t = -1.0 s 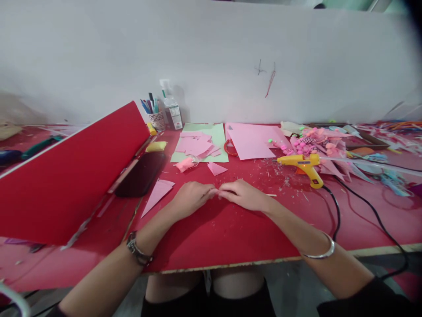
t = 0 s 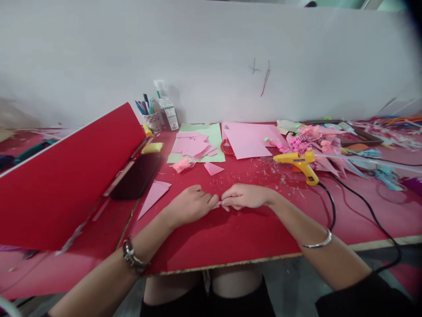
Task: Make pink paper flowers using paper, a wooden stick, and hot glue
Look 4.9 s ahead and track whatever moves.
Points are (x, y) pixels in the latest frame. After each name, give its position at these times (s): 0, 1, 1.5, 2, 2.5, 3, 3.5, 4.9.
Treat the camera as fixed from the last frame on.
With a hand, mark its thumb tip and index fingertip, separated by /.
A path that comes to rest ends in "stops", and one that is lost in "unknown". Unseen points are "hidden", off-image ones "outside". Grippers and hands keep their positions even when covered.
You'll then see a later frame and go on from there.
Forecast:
thin wooden stick: hidden hidden (248, 178) (239, 174) (233, 180) stops
pink paper petal piece: (219, 203) (215, 196) (199, 186) (202, 203) stops
pink paper petal piece: (212, 168) (212, 168) (212, 168) (212, 168) (203, 178) stops
left hand: (218, 203)/(211, 204) (215, 197)/(206, 199) (208, 189)/(201, 182) (203, 177)/(199, 174) (204, 175)/(198, 187) (201, 172)/(201, 183) (206, 179)/(207, 186) (206, 179)/(200, 196)
right hand: (223, 205)/(230, 213) (221, 197)/(226, 205) (230, 174)/(228, 168) (218, 169)/(218, 169) (215, 181)/(213, 183) (214, 181)/(209, 177) (212, 183)/(217, 187) (211, 186)/(216, 185)

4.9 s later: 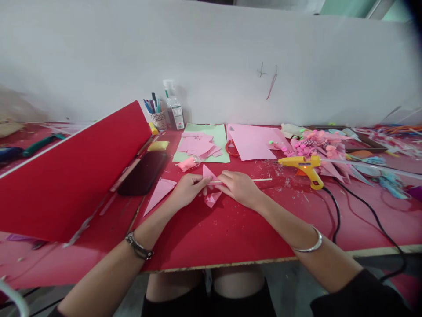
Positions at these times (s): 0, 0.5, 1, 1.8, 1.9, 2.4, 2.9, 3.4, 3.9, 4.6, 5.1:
thin wooden stick: (241, 181) (241, 182) (242, 183) (256, 181) (256, 184) (256, 185) (260, 188) (257, 180) (260, 184) (265, 189) (253, 184)
pink paper petal piece: (208, 176) (208, 176) (210, 181) (206, 176) (207, 177) (210, 183) (212, 185) (210, 181) (217, 193) (218, 187) (220, 192)
left hand: (212, 179)/(205, 195) (212, 179)/(208, 193) (215, 187)/(208, 197) (208, 175)/(207, 196) (211, 178)/(208, 196) (213, 184)/(208, 194) (215, 185)/(207, 198) (212, 178)/(207, 197) (217, 191)/(215, 196) (217, 190)/(213, 191) (218, 196)/(212, 196)
right hand: (217, 186)/(221, 185) (217, 184)/(220, 189) (219, 186)/(220, 192) (218, 183)/(218, 184) (217, 185)/(220, 188) (217, 188)/(220, 191) (218, 189)/(222, 193) (221, 184)/(218, 185) (220, 192)/(222, 202) (219, 190)/(224, 197) (222, 192)/(228, 203)

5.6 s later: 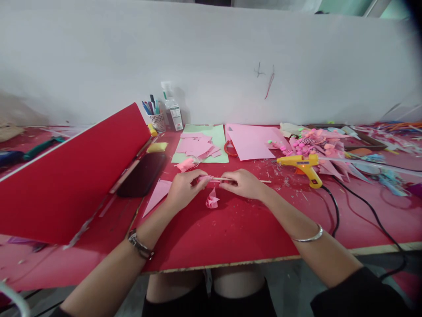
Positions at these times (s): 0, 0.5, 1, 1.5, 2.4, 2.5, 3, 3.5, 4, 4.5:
left hand: (209, 179)/(207, 181) (205, 172)/(207, 176) (212, 178)/(217, 173) (211, 178)/(215, 172) (209, 179)/(215, 172) (210, 179)/(215, 169) (211, 179)/(214, 171) (212, 182)/(216, 172) (212, 181)/(215, 173) (214, 184)/(216, 177)
right hand: (221, 185)/(223, 186) (225, 171)/(225, 168) (216, 178)/(212, 178) (215, 181)/(214, 184) (221, 182)/(214, 182) (220, 183)/(215, 184) (218, 186)/(216, 189) (217, 188)/(214, 188) (220, 184)/(216, 186) (218, 185)/(214, 183)

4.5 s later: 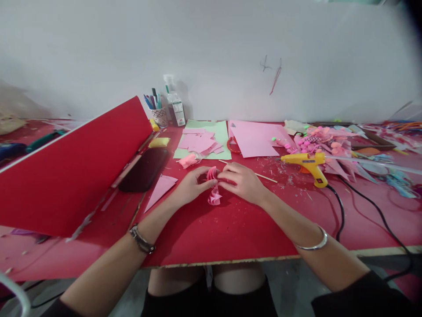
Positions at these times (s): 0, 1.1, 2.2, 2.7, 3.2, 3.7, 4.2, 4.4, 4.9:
pink paper petal piece: (214, 197) (214, 197) (214, 197) (214, 197) (214, 195) (215, 174) stops
pink paper petal piece: (212, 173) (216, 171) (222, 167) (224, 169) (223, 169) hidden hidden hidden hidden
left hand: (217, 181)/(219, 174) (216, 181)/(218, 170) (201, 174)/(208, 170) (212, 183)/(220, 179) (207, 174)/(212, 176) (214, 175)/(216, 174) (217, 180)/(218, 173) stops
right hand: (221, 182)/(216, 180) (225, 175)/(222, 176) (230, 170)/(225, 171) (231, 172)/(228, 173) (217, 192)/(216, 195) (222, 179)/(220, 180) stops

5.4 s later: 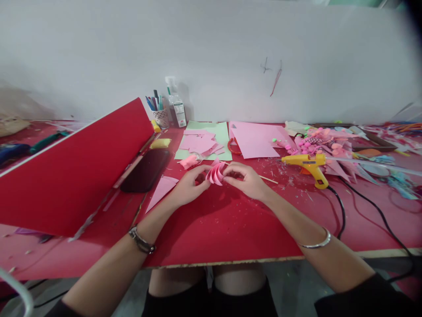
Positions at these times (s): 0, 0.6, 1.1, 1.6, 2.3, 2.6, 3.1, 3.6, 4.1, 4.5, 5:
yellow hot glue gun: (309, 164) (309, 164) (309, 164) (309, 164) (309, 164) (309, 164) (309, 164) (307, 164) (311, 126) (263, 154) (259, 158)
left hand: (211, 181)/(218, 173) (216, 181)/(218, 172) (215, 180)/(219, 174) (206, 170)/(208, 171) (214, 177)/(219, 174) (211, 179)/(215, 181) (206, 178)/(203, 189) (207, 177)/(204, 192) (206, 176)/(206, 192) (208, 180)/(211, 191) (209, 182)/(213, 193)
right hand: (226, 179)/(223, 180) (227, 178)/(223, 179) (227, 179)/(223, 179) (227, 179)/(223, 180) (227, 177)/(223, 178) (226, 179)/(222, 181) (242, 159)/(237, 162) (310, 179)/(316, 177) (304, 146)/(307, 140) (250, 168)/(262, 161) (254, 169)/(262, 164)

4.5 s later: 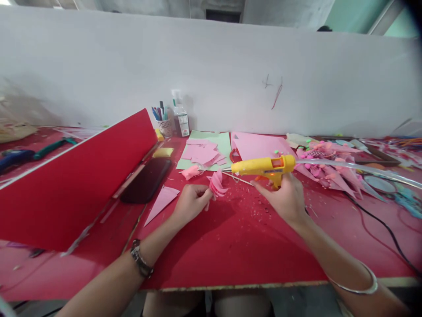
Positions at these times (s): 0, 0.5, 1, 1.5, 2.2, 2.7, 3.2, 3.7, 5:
yellow hot glue gun: (267, 168) (263, 172) (261, 174) (261, 173) (260, 174) stops

